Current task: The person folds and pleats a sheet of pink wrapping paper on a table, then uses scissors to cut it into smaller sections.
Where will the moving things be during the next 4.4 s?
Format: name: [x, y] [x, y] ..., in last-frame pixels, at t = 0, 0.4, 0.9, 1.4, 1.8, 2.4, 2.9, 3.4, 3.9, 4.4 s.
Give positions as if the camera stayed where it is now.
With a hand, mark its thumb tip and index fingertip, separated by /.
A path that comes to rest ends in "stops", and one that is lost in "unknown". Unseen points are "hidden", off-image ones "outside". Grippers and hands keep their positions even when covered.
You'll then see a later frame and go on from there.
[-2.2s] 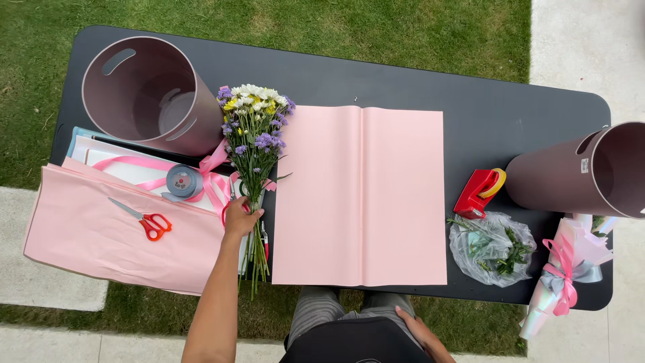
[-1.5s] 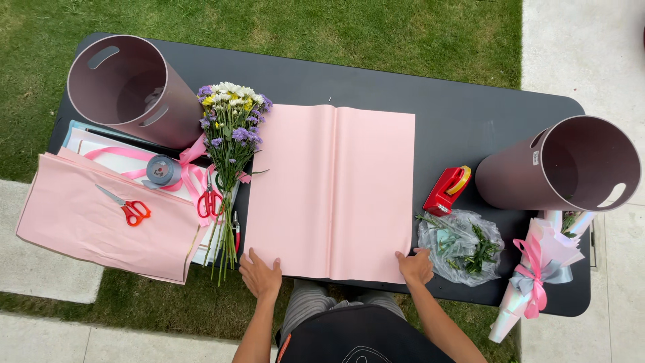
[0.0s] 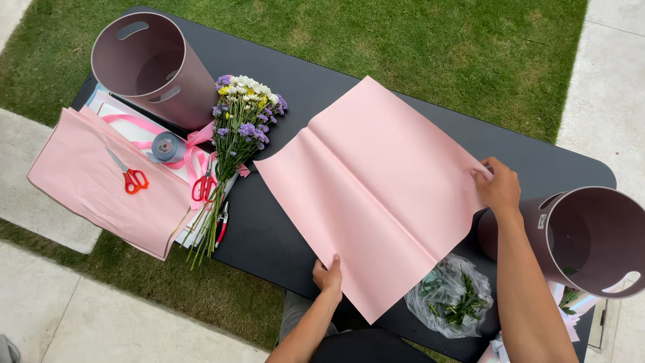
pink wrapping paper sheet: [371, 194] [340, 206] [344, 191] [340, 196] [340, 199] [334, 196] [334, 190] [331, 191] [332, 191] [324, 186]
left hand: [339, 255]/[333, 260] [332, 283]/[326, 293] [318, 229]/[317, 200] [319, 251]/[310, 215] [343, 219]/[351, 191] [346, 225]/[357, 194] [352, 203]/[357, 180] [365, 208]/[369, 186] [359, 193]/[357, 190] [346, 172]/[339, 178]
right hand: [474, 174]/[478, 168] [424, 158]/[429, 157] [343, 218]/[347, 194] [378, 212]/[401, 198] [396, 217]/[430, 221] [403, 210]/[423, 213] [401, 219]/[419, 221] [373, 231]/[373, 219] [372, 257]/[381, 232] [325, 252]/[337, 234]

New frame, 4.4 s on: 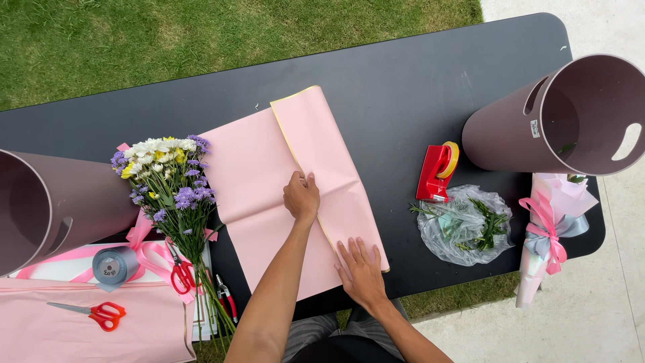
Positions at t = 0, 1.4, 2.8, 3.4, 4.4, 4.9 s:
pink wrapping paper sheet: [295, 199] [318, 195] [298, 206] [302, 207] [321, 199] [298, 205]
left hand: [309, 175]/[307, 185] [370, 201]/[357, 166] [339, 211]/[331, 180] [326, 192]/[326, 198] [363, 208]/[368, 187] [349, 225]/[347, 192]
right hand: [338, 266]/[338, 243] [410, 180]/[412, 155] [341, 215]/[337, 211] [328, 233]/[345, 203] [387, 171]/[382, 184] [340, 200]/[346, 192]

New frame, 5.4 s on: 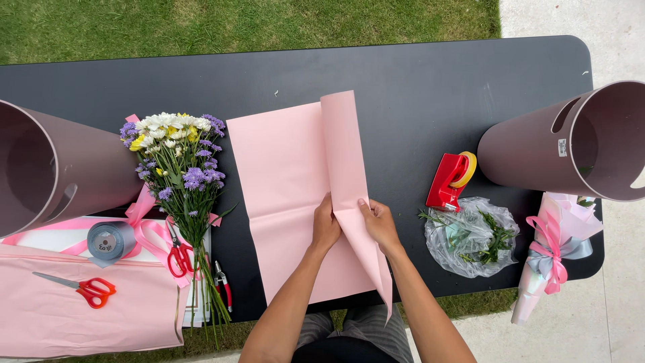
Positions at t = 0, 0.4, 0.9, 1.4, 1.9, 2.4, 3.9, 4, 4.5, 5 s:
left hand: [343, 202]/[345, 188] [349, 197]/[347, 199] [342, 182]/[334, 190] [347, 184]/[336, 191] [357, 192]/[345, 193] [366, 188]/[358, 189] [351, 196]/[338, 193] [350, 197]/[338, 193] [348, 185]/[343, 190] [358, 186]/[345, 187]
right hand: [357, 199]/[349, 204] [348, 221]/[355, 217] [365, 268]/[363, 261] [370, 244]/[375, 244] [375, 217]/[378, 218] [379, 223]/[379, 222] [362, 220]/[376, 201] [361, 218]/[374, 200] [353, 210]/[351, 202] [359, 200]/[349, 204]

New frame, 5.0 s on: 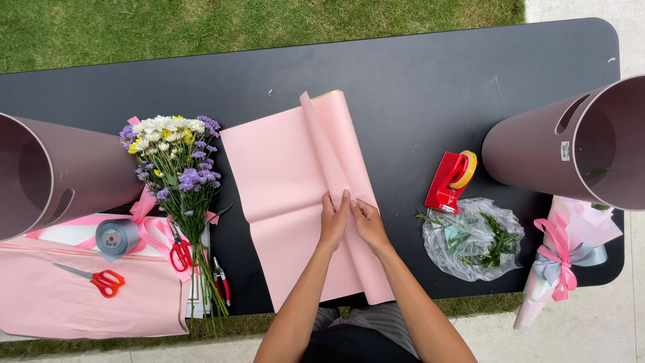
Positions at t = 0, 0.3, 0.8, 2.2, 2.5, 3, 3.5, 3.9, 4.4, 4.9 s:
pink wrapping paper sheet: [310, 204] [312, 203] [312, 204] [320, 200] [321, 203] [322, 203] [323, 200] stops
left hand: [348, 188]/[338, 187] [347, 199]/[338, 195] [342, 198]/[337, 200] [276, 214]/[257, 219] [276, 220]/[264, 222] [346, 208]/[334, 181] [351, 208]/[339, 180] [353, 205]/[347, 180] [349, 204]/[356, 175] [348, 204]/[362, 179]
right hand: [354, 200]/[344, 204] [355, 205]/[351, 205] [353, 203]/[361, 198] [353, 222]/[355, 199] [351, 222]/[355, 200] [356, 219]/[354, 198] [362, 222]/[356, 199] [362, 222]/[358, 198] [363, 219]/[378, 203] [359, 199]/[362, 197]

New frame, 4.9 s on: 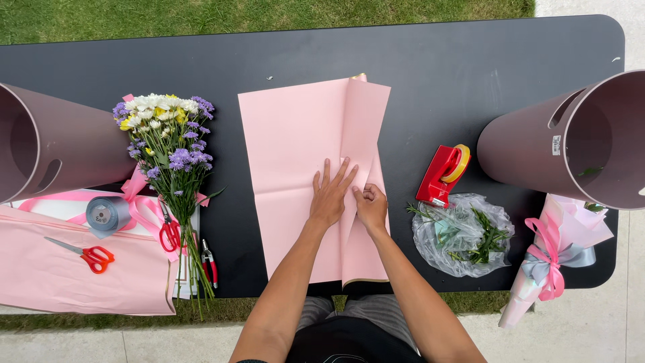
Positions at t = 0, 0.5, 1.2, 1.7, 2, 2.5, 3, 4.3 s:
pink wrapping paper sheet: [317, 184] [318, 182] [329, 175] [318, 181] stops
left hand: [342, 191]/[358, 167] [367, 216]/[340, 169] [367, 216]/[350, 176] [367, 214]/[336, 175] [361, 210]/[339, 175] [345, 216]/[349, 193] [335, 238]/[333, 216] [356, 198]/[351, 178]
right hand: [354, 188]/[357, 187] [361, 179]/[361, 180] [377, 153]/[379, 155] [353, 161]/[349, 167] [347, 164]/[345, 164] [350, 165]/[354, 168] [352, 160]/[354, 162] [348, 160]/[362, 143]

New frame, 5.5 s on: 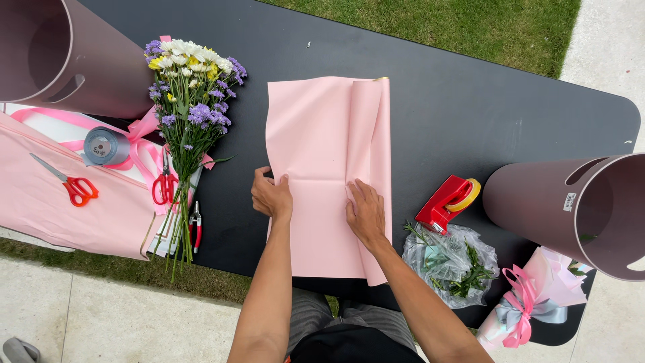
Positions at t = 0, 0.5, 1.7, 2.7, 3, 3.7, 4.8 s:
pink wrapping paper sheet: [331, 179] [330, 179] [342, 180] [342, 199] [329, 193] [324, 186] [330, 177]
left hand: [285, 179]/[269, 173] [278, 147]/[268, 146] [291, 220]/[257, 198] [234, 229]/[231, 226] [217, 209]/[213, 207] [220, 227]/[218, 224] [274, 237]/[240, 212]
right hand: [350, 199]/[349, 185] [348, 206]/[348, 186] [366, 213]/[389, 193] [411, 227]/[420, 220] [406, 224]/[417, 217] [391, 266]/[406, 266] [293, 269]/[299, 268]

